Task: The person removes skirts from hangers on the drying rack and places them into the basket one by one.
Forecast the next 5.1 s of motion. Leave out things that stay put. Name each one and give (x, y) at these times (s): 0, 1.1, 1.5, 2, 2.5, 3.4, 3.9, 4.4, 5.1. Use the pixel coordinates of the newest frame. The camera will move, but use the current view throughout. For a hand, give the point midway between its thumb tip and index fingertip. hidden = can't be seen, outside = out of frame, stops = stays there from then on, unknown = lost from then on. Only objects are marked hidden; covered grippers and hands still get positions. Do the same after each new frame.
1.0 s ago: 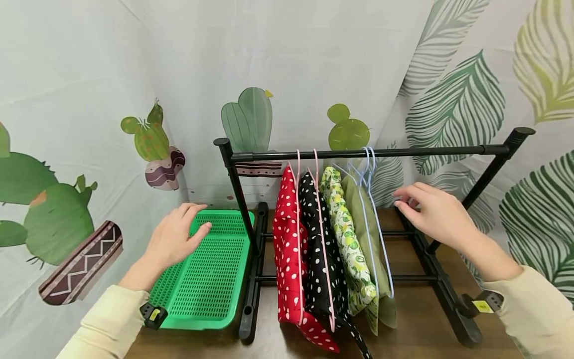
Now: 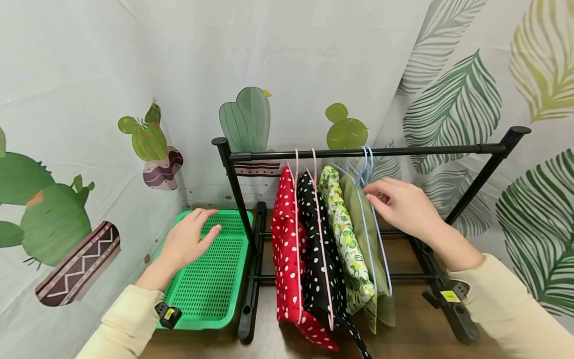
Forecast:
left hand: (220, 220) (237, 224) (242, 226) (248, 229) (251, 231) (257, 235) (260, 238) stops
right hand: (369, 195) (328, 192) (315, 188) (302, 187) (295, 187) stops

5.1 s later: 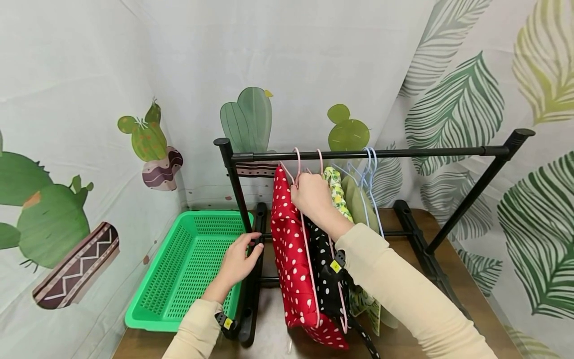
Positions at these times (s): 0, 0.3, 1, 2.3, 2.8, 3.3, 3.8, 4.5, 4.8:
red polka-dot skirt: (294, 257) (296, 257) (301, 257) (304, 259) stops
pink wire hanger: (303, 224) (306, 223) (316, 222) (327, 222) (331, 222) (332, 221) (333, 221) stops
left hand: (264, 240) (265, 241) (268, 239) (273, 245) (278, 247) (283, 247) (282, 248) (275, 248) (274, 247)
right hand: (299, 190) (300, 188) (304, 186) (305, 181) (309, 181) (310, 181) (311, 181) (314, 180) (315, 180)

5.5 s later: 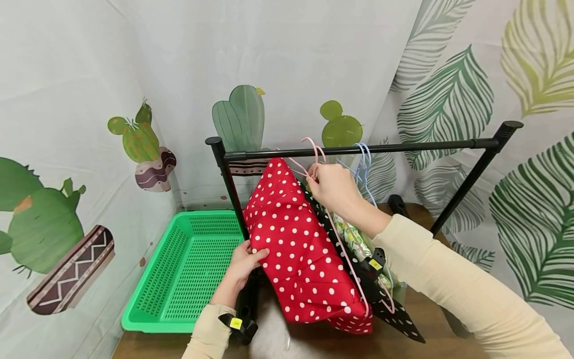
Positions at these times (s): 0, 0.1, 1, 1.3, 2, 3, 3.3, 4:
red polka-dot skirt: (299, 250) (298, 250) (293, 249) (290, 248) (283, 247) (272, 243) (268, 241) (262, 241)
left hand: (266, 246) (265, 245) (259, 230) (258, 223) (250, 215) (231, 201) (223, 198) (214, 196)

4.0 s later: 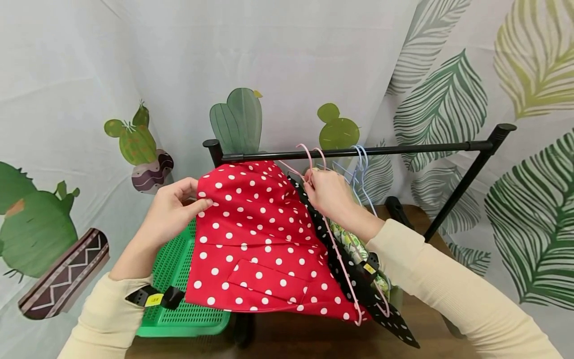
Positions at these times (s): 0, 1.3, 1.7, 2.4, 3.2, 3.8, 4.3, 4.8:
red polka-dot skirt: (260, 243) (251, 243) (249, 245) (250, 247) (256, 246) (256, 245) (253, 245) (252, 230)
left hand: (212, 198) (177, 200) (178, 200) (179, 211) (181, 211) (185, 214) (180, 208) (173, 197)

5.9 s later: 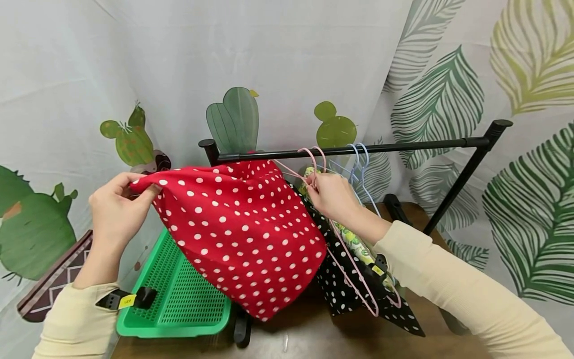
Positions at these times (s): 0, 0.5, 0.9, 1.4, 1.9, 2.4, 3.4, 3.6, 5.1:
red polka-dot skirt: (243, 231) (238, 235) (227, 230) (217, 224) (188, 224) (162, 218) (175, 239) (176, 246) (196, 273)
pink wire hanger: (331, 224) (333, 225) (332, 225) (334, 224) (332, 224) (331, 220) (328, 214) (329, 213) (341, 202)
left hand: (152, 181) (142, 172) (131, 165) (113, 159) (96, 155) (90, 152) (143, 186) (151, 194) (181, 234)
right hand: (309, 186) (309, 187) (311, 187) (314, 187) (310, 185) (309, 183) (307, 177) (310, 178) (326, 174)

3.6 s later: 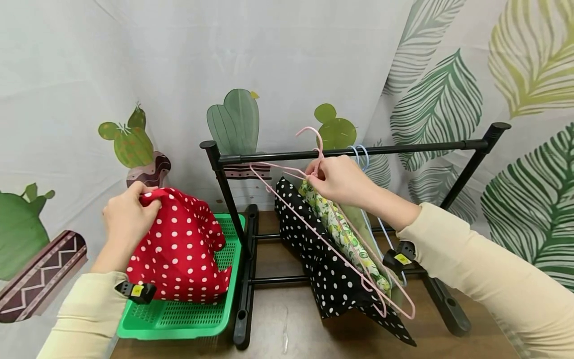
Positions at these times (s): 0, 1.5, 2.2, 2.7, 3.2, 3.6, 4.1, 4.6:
red polka-dot skirt: (178, 247) (196, 275) (200, 278) (201, 278) (205, 276) (206, 276) (209, 280) (209, 280)
pink wire hanger: (330, 214) (343, 204) (358, 203) (372, 200) (387, 201) (394, 203) (401, 205) (406, 201)
left hand: (152, 195) (181, 235) (182, 250) (187, 253) (198, 264) (200, 267) (203, 260) (209, 254)
right hand: (311, 180) (327, 176) (344, 174) (361, 172) (383, 178) (399, 185) (413, 189) (425, 190)

